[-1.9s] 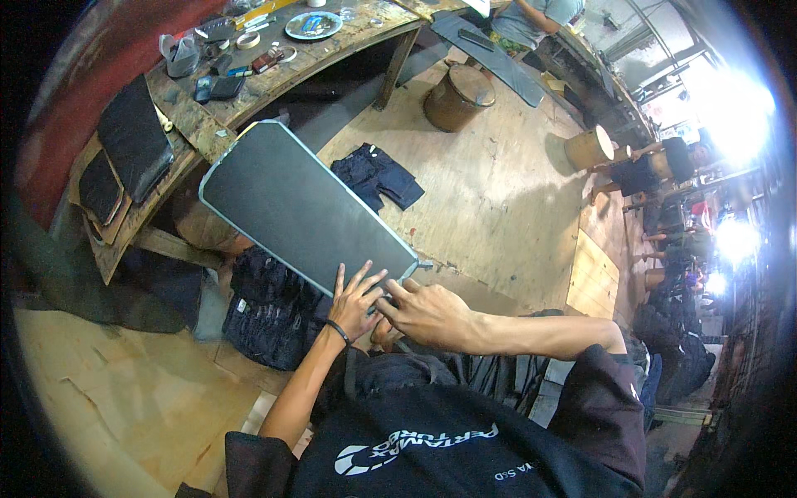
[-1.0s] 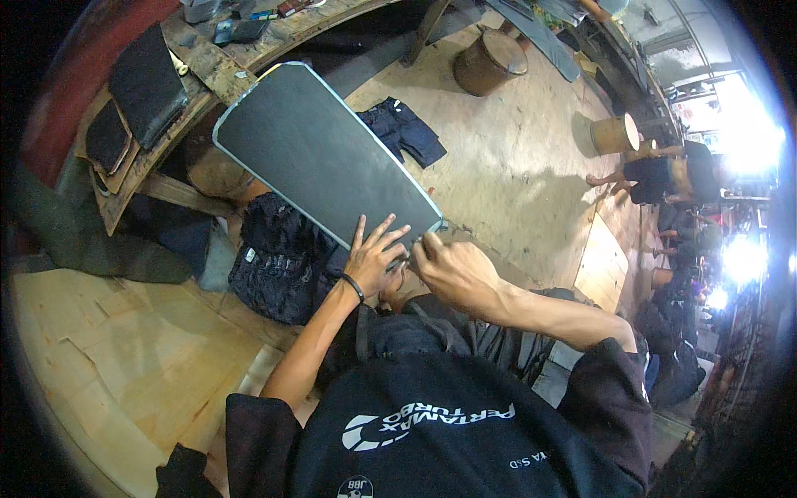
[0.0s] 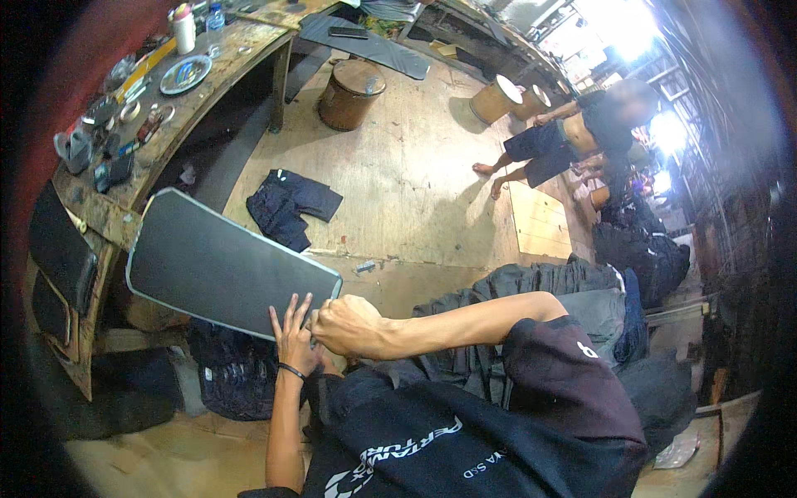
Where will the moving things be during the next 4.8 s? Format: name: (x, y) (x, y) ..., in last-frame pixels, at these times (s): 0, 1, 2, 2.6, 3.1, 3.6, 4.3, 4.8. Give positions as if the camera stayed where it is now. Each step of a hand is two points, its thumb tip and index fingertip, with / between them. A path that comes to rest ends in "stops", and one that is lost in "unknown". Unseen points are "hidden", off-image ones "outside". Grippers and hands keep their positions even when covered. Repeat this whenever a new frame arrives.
dark grey tapered panel with light blue edging: (227, 268) (223, 265) (223, 271) (223, 273) (224, 271) (228, 286) stops
left hand: (324, 339)/(320, 310) (323, 337)/(321, 318) (332, 328)/(326, 296) (333, 327)/(327, 295) (332, 328)/(327, 296) (300, 328)/(280, 316) (301, 307)/(293, 313) (304, 307)/(296, 309)
right hand: (333, 334)/(326, 318) (334, 336)/(329, 320) (337, 324)/(334, 308) (351, 322)/(345, 306) (346, 330)/(339, 316) (337, 331)/(334, 311) (328, 329)/(332, 320) (330, 318)/(334, 304)

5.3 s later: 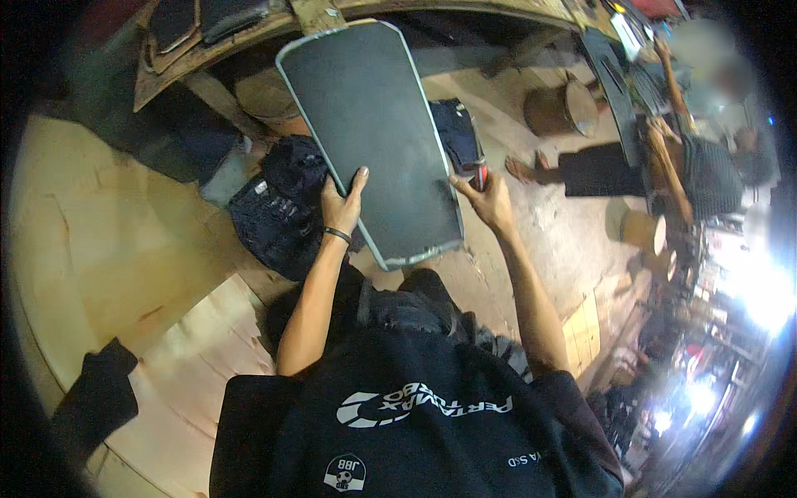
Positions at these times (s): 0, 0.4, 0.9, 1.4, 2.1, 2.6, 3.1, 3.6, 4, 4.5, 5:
dark grey tapered panel with light blue edging: (371, 139) (368, 139) (372, 139) (370, 135) (369, 135) (372, 136) (371, 133) (371, 132) (369, 127) stops
red-handled screwdriver: (479, 172) (442, 133) (424, 55) (419, 56) (411, 48) (391, 23) (385, 23) (385, 27) outside (357, 0) (353, 3)
left hand: (365, 171)/(353, 171) (335, 124)/(309, 129) (304, 70)/(296, 83) (302, 74)/(296, 83) (343, 70)/(324, 45) (373, 67)/(354, 44) stops
right hand: (452, 180)/(468, 186) (423, 147)/(428, 150) (399, 65)/(406, 72) (398, 68)/(406, 75) (390, 61)/(396, 64) (375, 37)/(392, 40) (370, 37)/(386, 43) (373, 39)/(386, 44) (385, 3)/(398, 2) (361, 7)/outside (355, 10)/(360, 2)

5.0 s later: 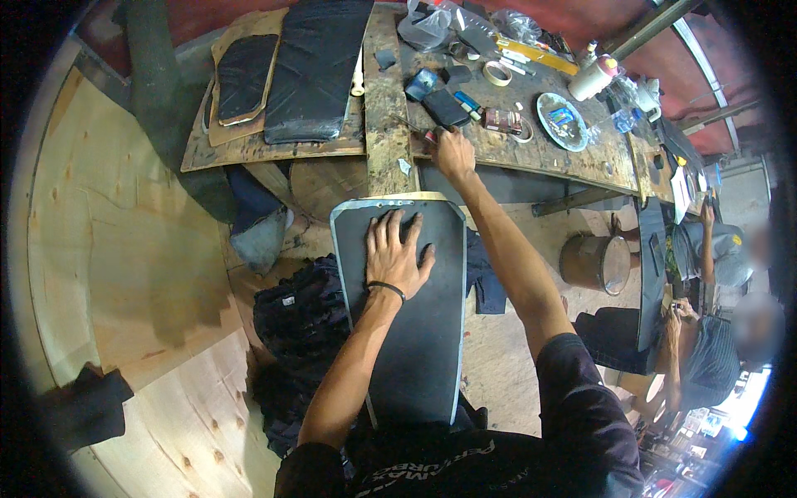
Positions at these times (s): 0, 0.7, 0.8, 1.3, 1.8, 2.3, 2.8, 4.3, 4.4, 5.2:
red-handled screwdriver: (431, 137) (438, 179) (431, 188) (417, 188) (402, 175) (448, 185) (440, 188) (422, 190) (423, 190) (421, 184)
left hand: (430, 247)/(417, 214) (431, 246)/(416, 216) (431, 241)/(412, 213) (412, 215)/(401, 204) (405, 203)/(392, 195) (417, 202)/(407, 197) stops
right hand: (430, 146)/(438, 137) (426, 192)/(431, 185) (419, 200)/(428, 195) (413, 204)/(418, 192) (401, 197)/(411, 189) (451, 193)/(457, 178) (451, 194)/(451, 178) (424, 184)/(427, 171) (429, 186)/(431, 172) (421, 162)/(426, 157)

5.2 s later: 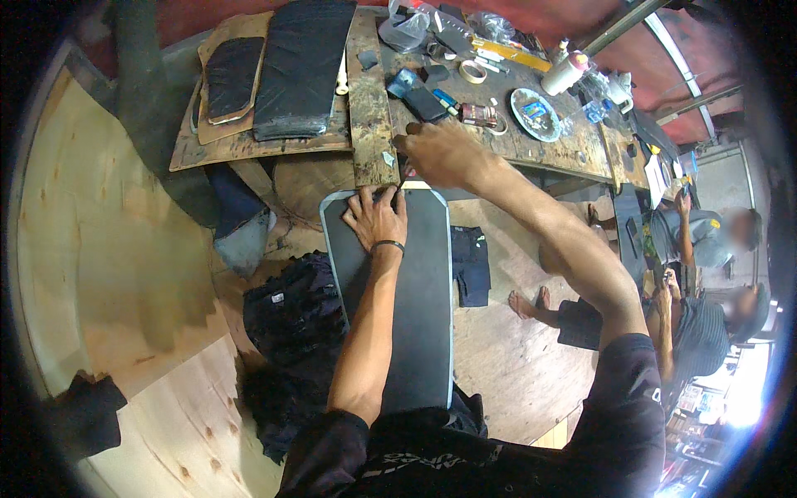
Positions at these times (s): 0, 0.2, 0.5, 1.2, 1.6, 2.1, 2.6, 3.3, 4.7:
left hand: (400, 194)/(392, 189) (400, 193)/(390, 187) (399, 194)/(386, 186) (399, 193)/(389, 186) (399, 194)/(388, 187) (399, 194)/(387, 183) (398, 193)/(385, 184) (412, 194)/(383, 183) (410, 187)/(408, 179)
right hand: (406, 151)/(410, 147) (405, 150)/(413, 151) (411, 160)/(412, 149) (409, 160)/(424, 149) (400, 148)/(415, 143) (423, 163)/(440, 149) (384, 159)/(392, 145) (410, 160)/(412, 146) (412, 167)/(433, 158)

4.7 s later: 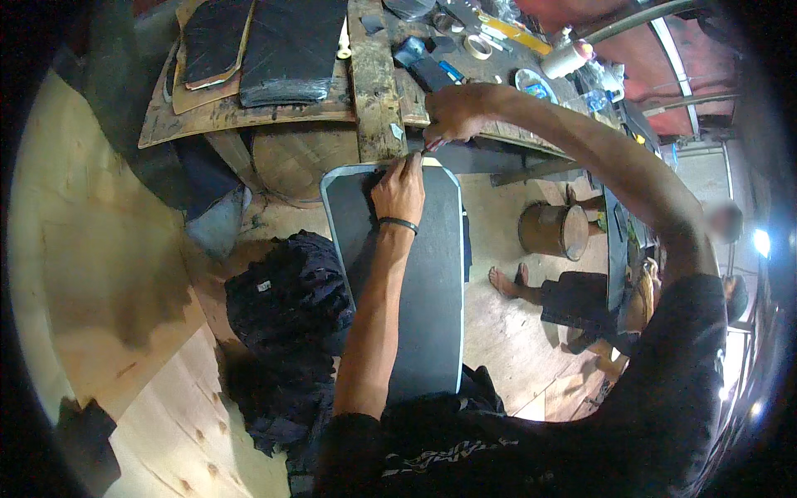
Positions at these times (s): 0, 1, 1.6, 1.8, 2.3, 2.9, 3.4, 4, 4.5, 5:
dark grey tapered panel with light blue edging: (403, 276) (401, 278) (398, 277) (398, 275) (399, 275) (397, 280) (391, 276) (374, 279) (390, 276) (398, 279)
red-handled screwdriver: (428, 147) (424, 149) (418, 157) (417, 157) (415, 156) (416, 151) (516, 189) (482, 306) (466, 211) (396, 151)
left hand: (418, 163)/(415, 154) (420, 161)/(407, 160) (411, 166)/(403, 161) (412, 164)/(405, 159) (419, 163)/(407, 158) (436, 173)/(386, 150) (419, 197)/(405, 172) (403, 100)/(395, 97) (363, 154)/(361, 153) (371, 149)/(368, 149)
right hand: (426, 142)/(447, 134) (420, 142)/(436, 128) (418, 161)/(425, 140) (422, 159)/(413, 142) (425, 158)/(420, 146) (422, 154)/(423, 136) (506, 179)/(505, 184) (486, 305)/(480, 306) (452, 218)/(459, 208) (387, 163)/(393, 158)

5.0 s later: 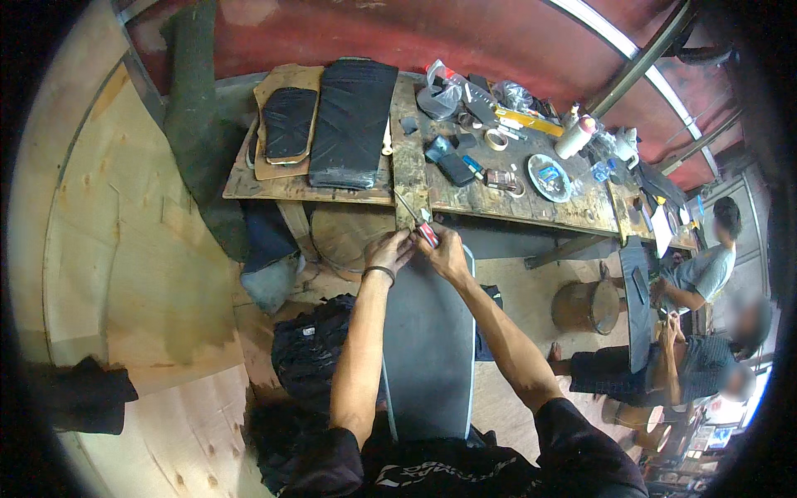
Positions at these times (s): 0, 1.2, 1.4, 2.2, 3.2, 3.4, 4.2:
red-handled screwdriver: (423, 229) (434, 217) (433, 222) (413, 223) (409, 225) (408, 228) (410, 232)
left hand: (405, 228)/(404, 228) (411, 246)/(404, 237) stops
right hand: (415, 238)/(422, 235) (443, 232)/(442, 215) (445, 230)/(432, 218) (412, 220)/(409, 209) (400, 212)/(403, 208) (400, 213)/(401, 208) (403, 217)/(408, 210)

